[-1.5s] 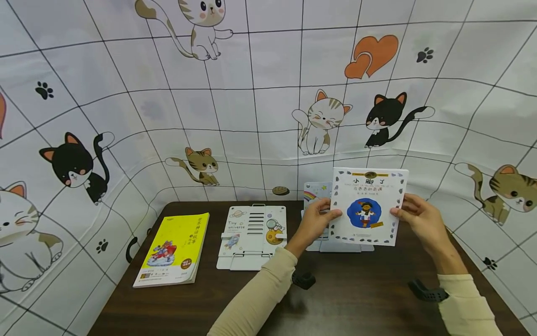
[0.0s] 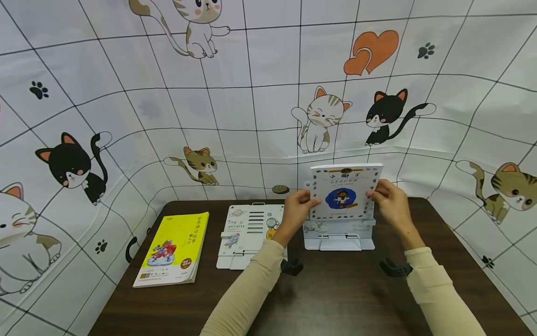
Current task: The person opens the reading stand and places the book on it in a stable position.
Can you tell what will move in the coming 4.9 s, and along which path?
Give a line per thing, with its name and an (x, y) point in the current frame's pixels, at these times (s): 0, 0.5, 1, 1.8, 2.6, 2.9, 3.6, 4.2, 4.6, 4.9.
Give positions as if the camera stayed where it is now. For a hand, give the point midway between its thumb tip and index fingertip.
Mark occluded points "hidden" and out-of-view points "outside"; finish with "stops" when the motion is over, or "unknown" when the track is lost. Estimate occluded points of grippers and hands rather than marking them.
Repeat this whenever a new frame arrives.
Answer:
white book with blue circle illustration: (343, 194) (342, 201) (341, 209) stops
left hand: (317, 198) (313, 203) (310, 206) (309, 208) (310, 209) (306, 208) (274, 218) (236, 236) (228, 255) (227, 263)
right hand: (364, 188) (364, 197) (363, 202) (363, 203) (364, 203) (366, 202) (331, 219) (279, 249) (269, 262) (268, 266)

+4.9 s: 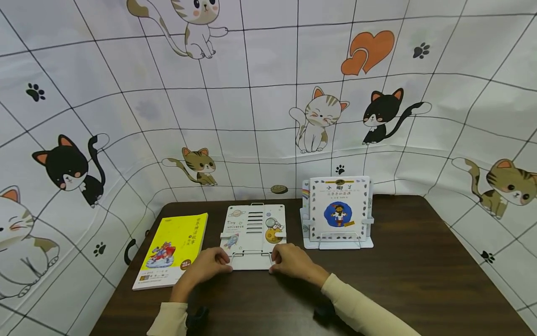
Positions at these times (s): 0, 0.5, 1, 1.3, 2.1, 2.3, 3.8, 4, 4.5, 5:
left hand: (227, 263) (231, 263) (231, 263) (231, 264) (229, 264) (222, 253) (217, 224) (217, 221) (220, 220) (218, 216)
right hand: (268, 265) (269, 265) (269, 265) (269, 265) (270, 261) (277, 242) (278, 226) (280, 223) (281, 220) (280, 216)

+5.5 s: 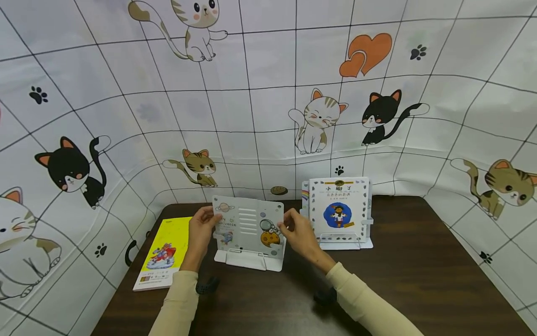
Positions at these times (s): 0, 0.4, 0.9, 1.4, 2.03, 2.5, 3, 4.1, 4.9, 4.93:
white space-themed reading stand: (248, 231) (243, 233) (237, 234) (236, 236) (236, 236) (235, 234) (237, 241) (240, 235) (247, 226) (247, 226)
left hand: (217, 211) (215, 206) (217, 201) (224, 195) (223, 214) (238, 229) (235, 230) (229, 237) (214, 219) (214, 218)
right hand: (277, 223) (267, 235) (249, 249) (240, 255) (241, 254) (237, 252) (246, 230) (243, 187) (265, 184) (266, 184)

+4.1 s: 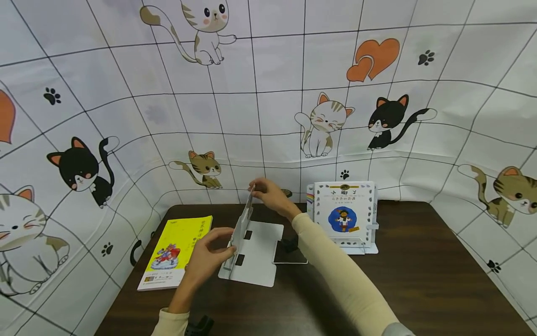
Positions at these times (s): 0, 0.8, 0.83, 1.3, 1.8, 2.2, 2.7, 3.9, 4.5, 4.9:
white space-themed reading stand: (244, 237) (251, 228) (251, 228) (258, 221) stops
left hand: (233, 239) (219, 221) (219, 219) (223, 205) (227, 197) stops
right hand: (248, 189) (270, 186) (270, 186) (281, 190) (285, 194) (283, 201) (254, 276) (256, 271) (257, 244) (261, 232)

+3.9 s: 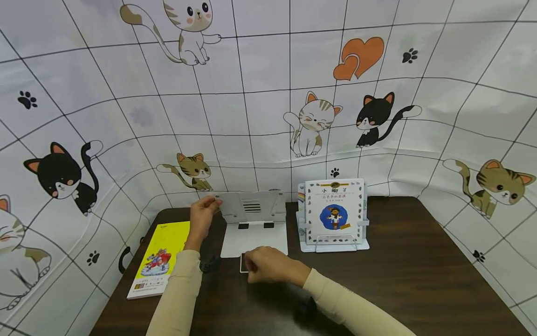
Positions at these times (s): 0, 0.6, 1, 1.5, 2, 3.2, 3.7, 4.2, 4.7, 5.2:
white space-themed reading stand: (253, 220) (253, 221) (252, 221) (252, 222) (252, 223) (253, 224) (253, 224) (252, 226) (251, 229) (256, 233)
left hand: (219, 200) (218, 201) (218, 201) (218, 204) (217, 207) (215, 212) (218, 210) (216, 216) (222, 229) (241, 239)
right hand: (249, 272) (249, 246) (253, 233) (260, 237) (260, 237) (281, 214) (277, 205) (277, 200) (275, 191) (270, 183)

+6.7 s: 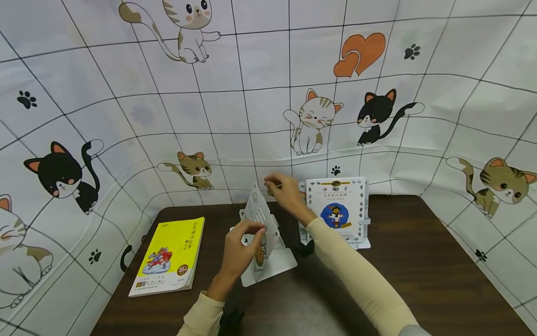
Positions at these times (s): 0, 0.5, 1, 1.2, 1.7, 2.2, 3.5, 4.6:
white space-themed reading stand: (263, 233) (257, 235) (258, 235) (257, 235) (258, 235) (255, 234) (256, 217) (255, 218)
left hand: (262, 228) (248, 199) (244, 190) (246, 191) (248, 196) (240, 198) (225, 207) (224, 208)
right hand: (263, 181) (274, 205) (275, 233) (271, 241) (270, 242) (273, 237) (283, 198) (282, 198)

